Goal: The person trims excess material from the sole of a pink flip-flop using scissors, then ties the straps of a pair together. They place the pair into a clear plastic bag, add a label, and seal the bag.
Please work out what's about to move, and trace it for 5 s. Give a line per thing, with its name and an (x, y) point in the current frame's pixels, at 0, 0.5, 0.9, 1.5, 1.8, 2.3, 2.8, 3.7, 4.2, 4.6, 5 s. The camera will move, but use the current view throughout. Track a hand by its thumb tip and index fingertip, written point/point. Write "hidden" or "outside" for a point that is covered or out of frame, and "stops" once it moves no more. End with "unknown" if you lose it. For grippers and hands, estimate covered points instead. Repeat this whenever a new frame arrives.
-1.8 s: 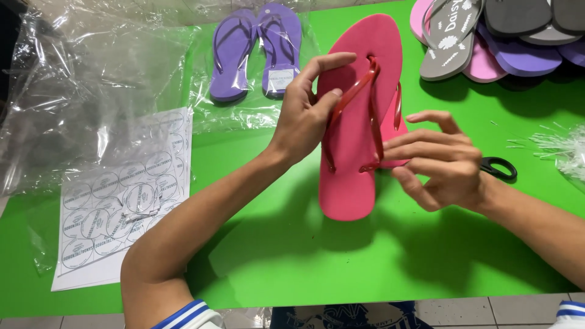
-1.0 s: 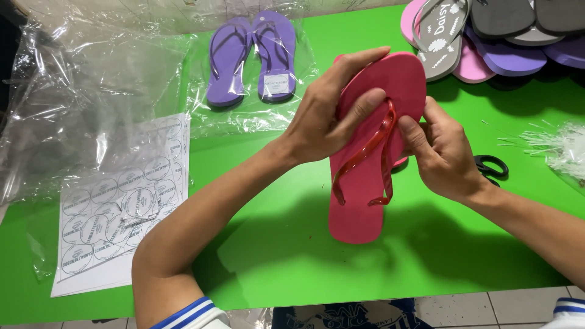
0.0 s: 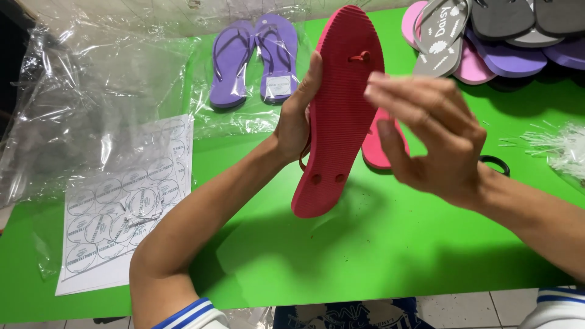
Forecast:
pink flip-flop: (340, 114) (350, 140) (355, 154) (331, 106) (297, 125) (310, 177) (319, 197) (312, 197) (318, 190) stops
pink flip-flop: (377, 142) (377, 142) (377, 142) (377, 142) (377, 142) (373, 138) (373, 189) stops
thin white plastic tag fastener: hidden hidden hidden hidden hidden hidden hidden (483, 82) (387, 151) (353, 180) (341, 179)
left hand: (316, 59)/(364, 61) (334, 84)/(370, 64) (357, 80)/(385, 122) (303, 27)/(336, 31) (293, 47)/(289, 64) (341, 118)/(298, 95) (345, 137)/(295, 126) (339, 114)/(312, 102) (314, 153)/(302, 152) (324, 189)/(320, 179) (327, 187)/(328, 177)
right hand: (382, 114)/(373, 96) (377, 100)/(377, 96) (370, 121)/(380, 33) (325, 244)/(300, 210) (358, 130)/(370, 99) (366, 159)/(373, 107) (362, 214)/(372, 161) (497, 55)/(498, 60) (397, 156)/(388, 146) (361, 178)/(360, 174) (358, 180)/(358, 173)

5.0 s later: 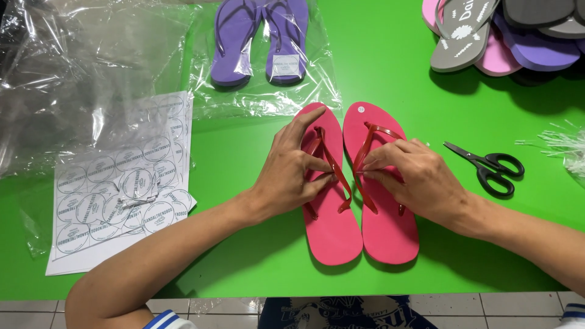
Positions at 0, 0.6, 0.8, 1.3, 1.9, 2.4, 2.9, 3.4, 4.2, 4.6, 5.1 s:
thin white plastic tag fastener: (350, 173) (345, 168) (350, 162) (364, 155) (362, 157) (363, 155) (360, 156) stops
left hand: (335, 180)/(337, 170) (322, 176)/(320, 170) (321, 167)/(316, 163) (354, 162)/(359, 155) (356, 159)/(357, 154) (353, 159)/(358, 155) (354, 159)/(356, 156) stops
right hand: (368, 175)/(369, 167) (368, 167)/(371, 161) (383, 158)/(382, 148) (368, 159)/(372, 145) (366, 166)/(370, 152) (368, 163)/(366, 149) (369, 164)/(366, 155) (368, 163)/(366, 156) (364, 161)/(362, 163) (359, 162)/(358, 164) (362, 157)/(361, 155)

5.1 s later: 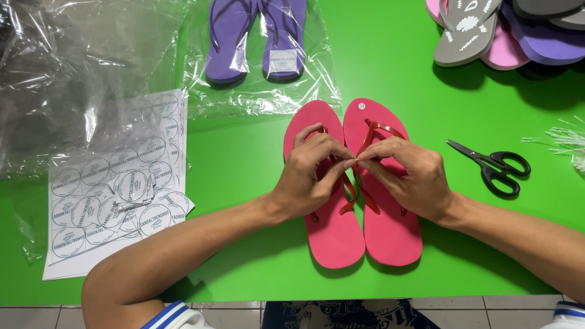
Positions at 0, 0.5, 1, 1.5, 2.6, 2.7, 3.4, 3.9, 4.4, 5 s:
pink flip-flop: (327, 186) (327, 186) (327, 186) (327, 186) (327, 186) (327, 186) (380, 264) (445, 243) (462, 144) (452, 154)
pink flip-flop: (384, 185) (384, 185) (384, 185) (384, 185) (384, 185) (384, 185) (432, 236) (507, 216) (534, 160) (526, 169)
thin white plastic tag fastener: (356, 162) (353, 166) (354, 209) (354, 209) hidden hidden hidden hidden (500, 169) (494, 176)
clear plastic bag: hidden hidden hidden hidden (98, 64) (145, 73) (304, 104) (298, 139) (297, 172) (306, 131)
left hand: (354, 160)/(354, 158) (353, 163)/(348, 161) (322, 179)/(320, 133) (156, 103)/(161, 85) (115, 17)/(133, 13) (148, 30)/(172, 28) (268, 99)/(281, 77) (283, 180)/(315, 125) (304, 253)/(305, 161) (280, 234)/(312, 194)
right hand: (363, 158)/(362, 156) (359, 159)/(357, 162) (381, 154)/(373, 126) (383, 174)/(383, 128) (329, 199)/(339, 125) (338, 189)/(343, 129) (397, 246)/(393, 229) (487, 235)/(483, 220) (501, 128)/(504, 120) (397, 205)/(357, 194)

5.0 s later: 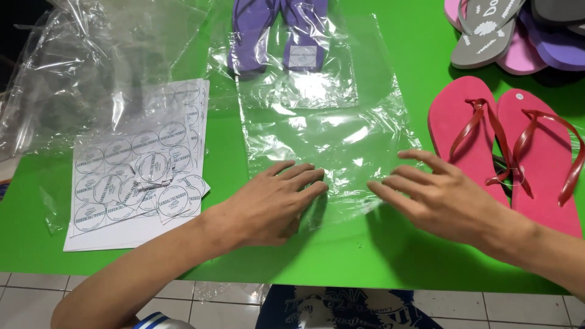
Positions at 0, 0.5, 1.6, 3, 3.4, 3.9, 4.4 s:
pink flip-flop: (468, 151) (468, 151) (468, 151) (470, 154) (501, 173) (379, 287) (373, 226)
pink flip-flop: (547, 164) (547, 164) (547, 164) (538, 170) (573, 146) (434, 243) (433, 210)
clear plastic bag: (324, 123) (333, 130) (332, 136) (346, 143) (344, 138) (352, 123) (350, 119)
left hand: (294, 222)/(326, 184) (290, 230)/(294, 190) (284, 209)/(292, 202) (279, 209)/(307, 174) (287, 205)/(314, 163) (297, 186)/(311, 142) (287, 193)/(325, 150)
right hand: (409, 200)/(371, 186) (412, 235)/(392, 221) (416, 229)/(393, 208) (499, 140)/(515, 116) (554, 166)/(521, 105) (420, 264)/(386, 236) (396, 203)/(375, 175)

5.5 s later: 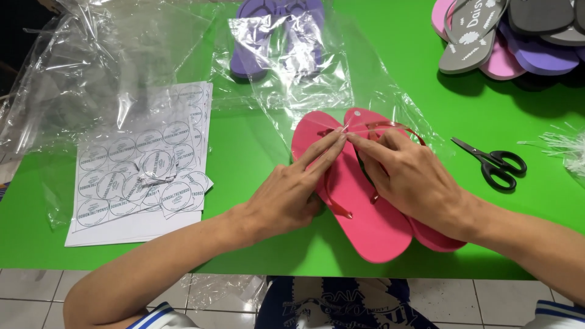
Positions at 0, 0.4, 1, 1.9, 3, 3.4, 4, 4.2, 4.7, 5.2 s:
pink flip-flop: (347, 186) (327, 159) (312, 130) (307, 88) (302, 102) (298, 109) (299, 118) (301, 128) (307, 124) (308, 121)
pink flip-flop: (402, 178) (373, 152) (347, 107) (346, 77) (340, 88) (337, 92) (339, 107) (350, 127) (357, 111) (356, 110)
clear plastic bag: (334, 105) (315, 96) (299, 90) (322, 108) (331, 124) (335, 129) (338, 134) (344, 146) (350, 143) (353, 143)
left hand: (307, 196)/(343, 136) (298, 186)/(330, 128) (294, 179)/(339, 126) (299, 169)/(311, 124) (241, 71)/(254, 66) (242, 75)/(273, 74) (262, 87)/(253, 79) (274, 89)/(272, 74) (277, 87)/(274, 77) (275, 74)/(280, 79)
right hand: (363, 157)/(346, 136) (363, 169)/(360, 138) (345, 124)/(348, 120) (341, 68)/(334, 82) (324, 100)/(324, 90) (318, 107)/(319, 98) (331, 161)/(333, 113) (351, 204)/(344, 139) (356, 180)/(346, 151) (319, 201)/(335, 142)

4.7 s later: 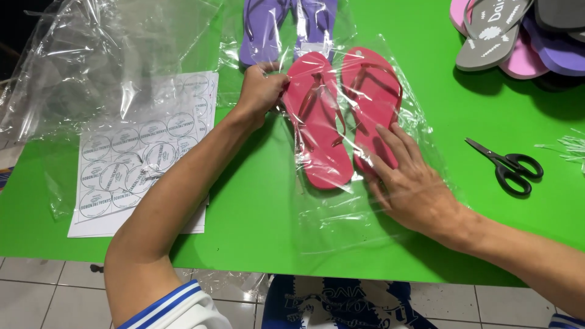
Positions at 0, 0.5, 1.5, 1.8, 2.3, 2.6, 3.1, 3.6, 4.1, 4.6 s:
pink flip-flop: (373, 110) (372, 109) (370, 104) (367, 102) (365, 103) (366, 103) (361, 98) (368, 111) (375, 114) (375, 114)
clear plastic bag: (361, 142) (365, 142) (369, 140) (368, 139) (366, 138) (366, 137) (364, 138) (371, 153) (374, 154) (373, 158)
left hand: (288, 81)/(284, 70) (286, 67)/(291, 72) (286, 71)/(291, 78) (283, 70)/(286, 76) (280, 66)/(285, 74) (279, 67)/(284, 72) (279, 66)/(282, 70) (271, 75)/(277, 63) stops
right hand: (366, 181)/(358, 150) (327, 201)/(347, 141) (356, 167)/(364, 129) (361, 161)/(376, 118) (361, 166)/(382, 115) (362, 161)/(385, 108) (363, 158)/(383, 111) (364, 189)/(362, 147) (351, 257)/(353, 223) (306, 262)/(299, 253)

